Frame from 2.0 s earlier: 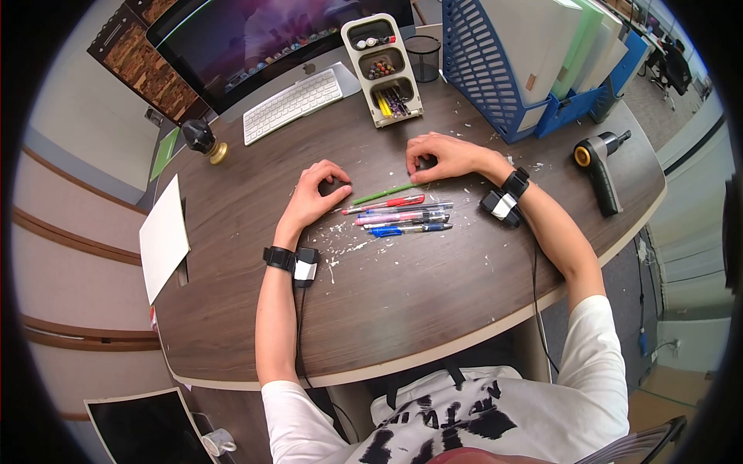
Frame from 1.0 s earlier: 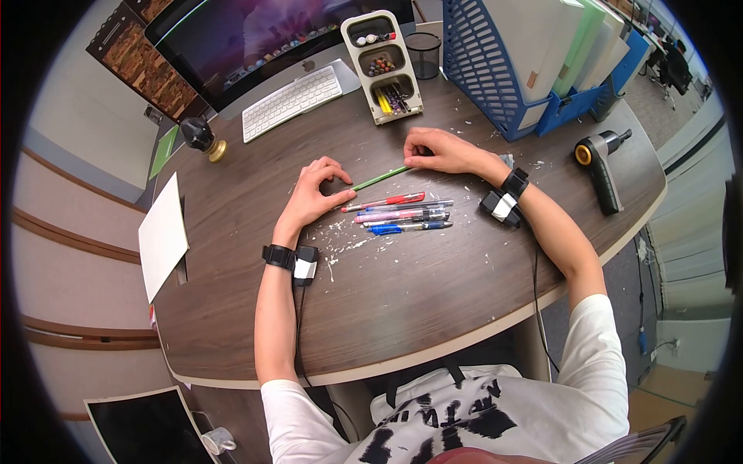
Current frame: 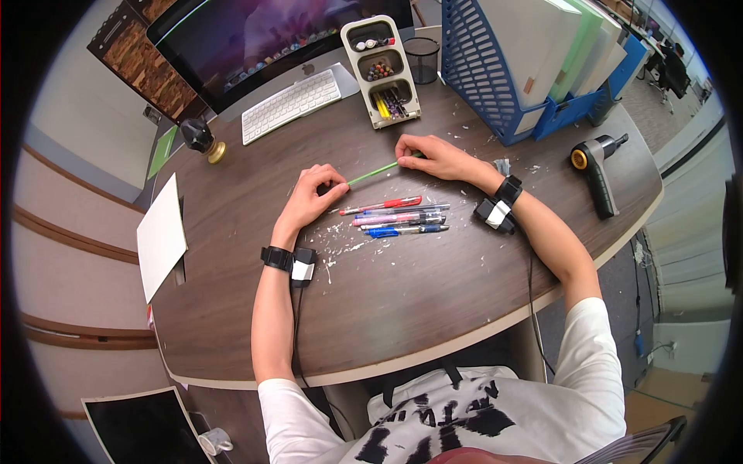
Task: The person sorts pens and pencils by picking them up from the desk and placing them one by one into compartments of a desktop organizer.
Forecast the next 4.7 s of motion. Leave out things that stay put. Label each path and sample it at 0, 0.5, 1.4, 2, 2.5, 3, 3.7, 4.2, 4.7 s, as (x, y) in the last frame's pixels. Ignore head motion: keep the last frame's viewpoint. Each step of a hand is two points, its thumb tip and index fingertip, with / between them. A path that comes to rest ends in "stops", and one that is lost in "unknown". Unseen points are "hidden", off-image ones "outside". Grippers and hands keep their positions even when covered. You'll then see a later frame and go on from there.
green pencil: (378, 172) (381, 169) (378, 168) (382, 167) (380, 166) (379, 164) (380, 159) (373, 156) (371, 158)
left hand: (346, 189)/(342, 188) (345, 189)/(338, 185) (344, 189)/(337, 185) (344, 189)/(337, 187) (344, 189)/(336, 186) (344, 190)/(336, 187) (341, 180)/(336, 184) (331, 168)/(327, 185) (334, 170)/(329, 185)

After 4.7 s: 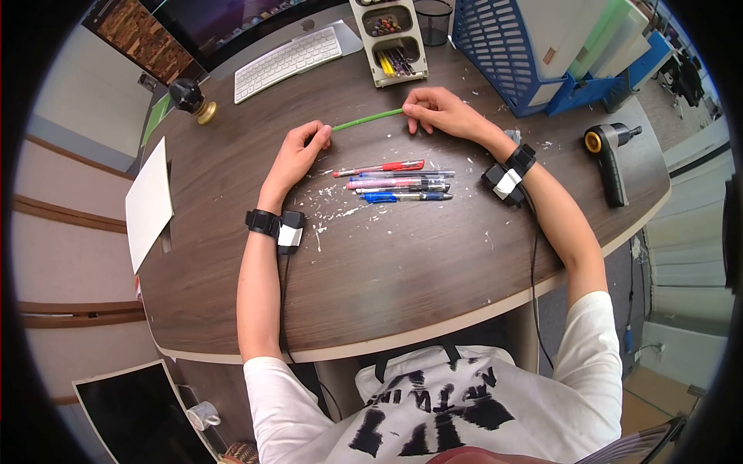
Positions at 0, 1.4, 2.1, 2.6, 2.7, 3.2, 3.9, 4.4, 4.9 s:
green pencil: (371, 117) (374, 111) (418, 50) (409, 61) stops
red pen: (380, 168) (380, 168) (380, 168) (380, 168) (380, 168) (366, 161) (370, 122) stops
left hand: (330, 128)/(323, 144) (335, 138)/(328, 140) (332, 134)/(330, 135) (336, 140)/(332, 138) (337, 142)/(333, 139) (342, 149)/(337, 144) (337, 135)/(332, 141) (325, 123)/(323, 150) (338, 142)/(333, 142)
right hand: (404, 109)/(406, 118) (410, 96)/(404, 97) (444, 54)/(437, 44) (430, 74)/(425, 56) (430, 77)/(429, 69) (405, 156)/(411, 144) (399, 111)/(396, 118) (399, 118)/(394, 117) (399, 122)/(395, 115)

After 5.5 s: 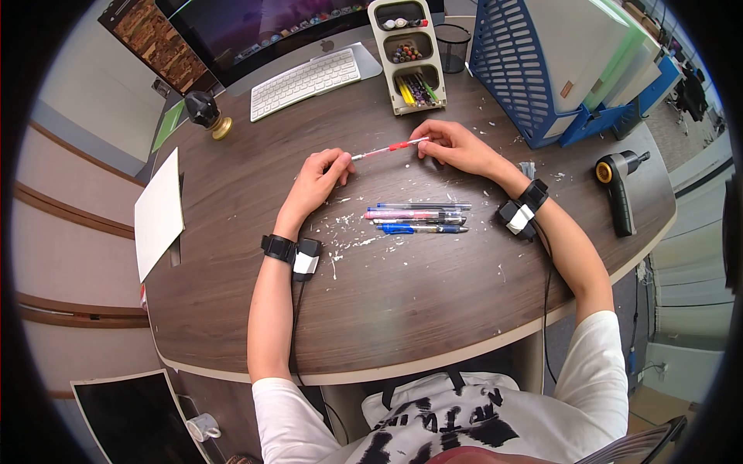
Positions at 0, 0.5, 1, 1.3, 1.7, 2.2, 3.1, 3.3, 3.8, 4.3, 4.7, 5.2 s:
red pen: (389, 148) (390, 150) (391, 150) (389, 150) (390, 150) (389, 150) (389, 151) (393, 151) (419, 101) (443, 1) (419, 19) (419, 19)
left hand: (350, 156)/(349, 172) (354, 164)/(348, 172) (354, 162)/(350, 171) (349, 156)/(345, 173) (355, 163)/(347, 173) (358, 169)/(344, 174) (351, 160)/(349, 173) (358, 169)/(350, 172) (352, 163)/(350, 169) stops
right hand: (420, 148)/(413, 146) (419, 149)/(413, 145) (419, 150)/(413, 145) (419, 149)/(413, 145) (419, 151)/(413, 145) (418, 148)/(412, 146) (417, 151)/(412, 151) (420, 146)/(416, 143) (460, 77)/(454, 69) (468, 4)/outside (438, 19)/(435, 1) (404, 124)/(397, 115)

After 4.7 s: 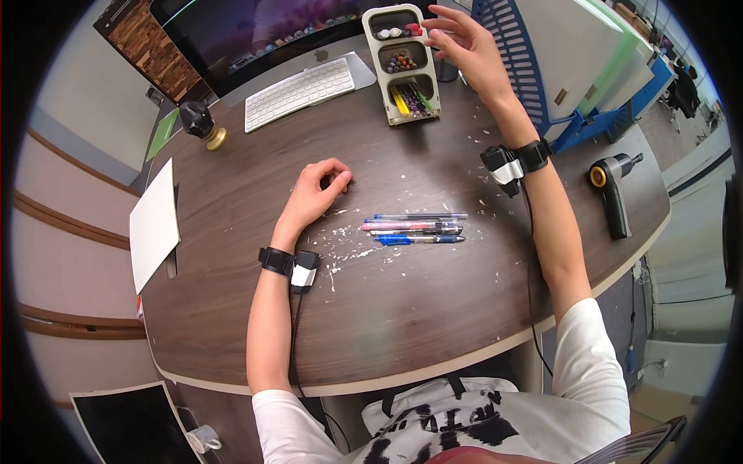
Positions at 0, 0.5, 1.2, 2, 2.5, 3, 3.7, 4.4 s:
pink pen: (404, 226) (404, 226) (388, 227) (368, 215) (390, 149) (406, 138) (398, 159) (415, 169)
bunch of blue pens: (419, 239) (419, 239) (399, 240) (376, 226) (388, 163) (401, 148) (403, 157) (400, 162)
left hand: (350, 175)/(349, 179) (348, 176)/(348, 178) (348, 175)/(347, 178) (348, 174)/(347, 178) (348, 173)/(348, 177) (365, 177)/(365, 167) (403, 211)/(399, 176) (404, 209)/(400, 170)
right hand: (433, 29)/(430, 11) (401, 137)/(394, 127) (414, 245)/(411, 216) (393, 230)/(402, 214) (384, 186)/(376, 174) (394, 158)/(392, 149) (390, 172)/(379, 137) (392, 174)/(388, 172)

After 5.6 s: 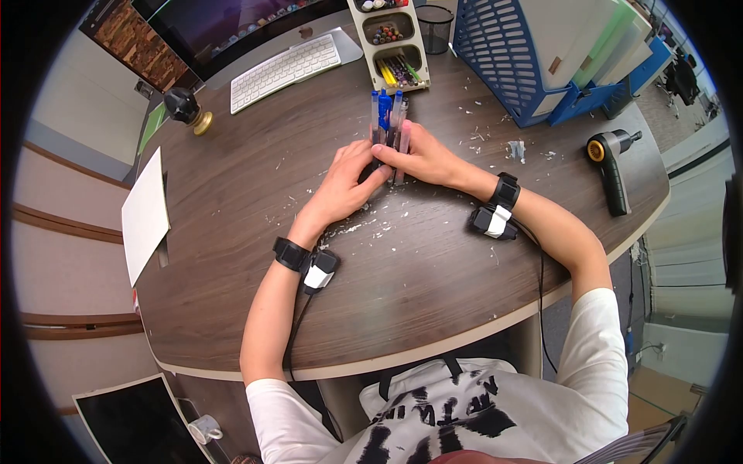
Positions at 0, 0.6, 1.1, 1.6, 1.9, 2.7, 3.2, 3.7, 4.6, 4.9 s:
pink pen: (403, 146) (403, 145) (408, 130) (389, 104) (379, 101) outside outside (374, 1) stops
clear pen with black grip: hidden hidden hidden hidden hidden hidden hidden hidden (392, 129) (386, 144)
bunch of blue pens: (382, 133) (381, 135) (364, 122) (357, 115) (336, 111) (356, 115) (364, 114) (363, 114) (368, 120) (349, 112)
left hand: (388, 173)/(387, 154) (388, 168)/(388, 163) (377, 153)/(382, 136) (371, 147)/(375, 133) (355, 137)/(353, 139) (364, 141)/(356, 145) (365, 143)/(355, 145) (366, 144)/(356, 149) (369, 146)/(362, 153) (357, 136)/(353, 145)
right hand: (375, 153)/(376, 148) (373, 154)/(370, 140) (391, 109)/(381, 130) (381, 127)/(373, 114) (380, 126)/(370, 115) outside outside (383, 38)/(380, 22) (396, 115)/(396, 124) (401, 107)/(408, 119)

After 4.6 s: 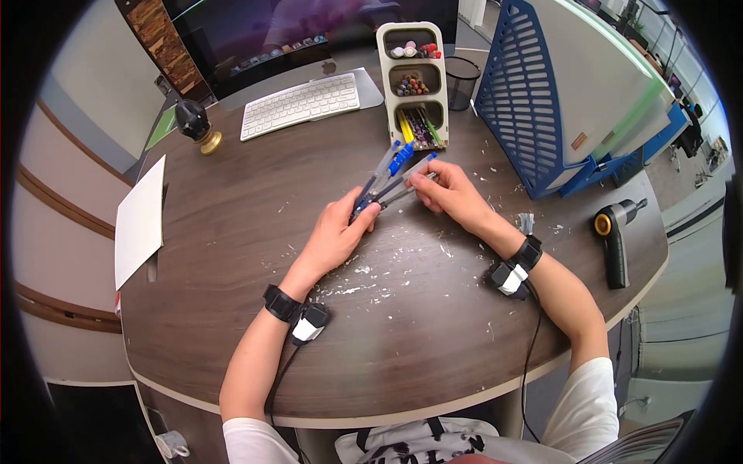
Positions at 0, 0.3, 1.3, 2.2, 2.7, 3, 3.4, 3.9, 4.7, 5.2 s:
clear pen with black grip: (405, 191) (397, 207) (396, 230) (390, 211) (397, 188) (381, 199) (392, 230) (485, 43) (421, 48) (418, 49)
bunch of blue pens: (382, 179) (363, 168) (387, 186) (341, 172) (334, 171) (312, 164) (357, 180) (371, 177) (379, 181) (382, 196)
left hand: (379, 207)/(371, 212) (369, 196)/(363, 203) (375, 210)/(377, 207) (352, 183)/(360, 206) (349, 182)/(350, 212) (335, 174)/(335, 211) (368, 198)/(361, 222) (374, 199)/(370, 218) (376, 205)/(373, 217) (381, 210)/(378, 218)
right hand: (412, 178)/(410, 187) (418, 170)/(423, 184) (407, 195)/(390, 186) (411, 187)/(395, 181) (420, 176)/(411, 171) (403, 200)/(395, 191) (386, 230)/(384, 231) (508, 47)/(497, 34) (428, 62)/(433, 50) (384, 204)/(378, 198)

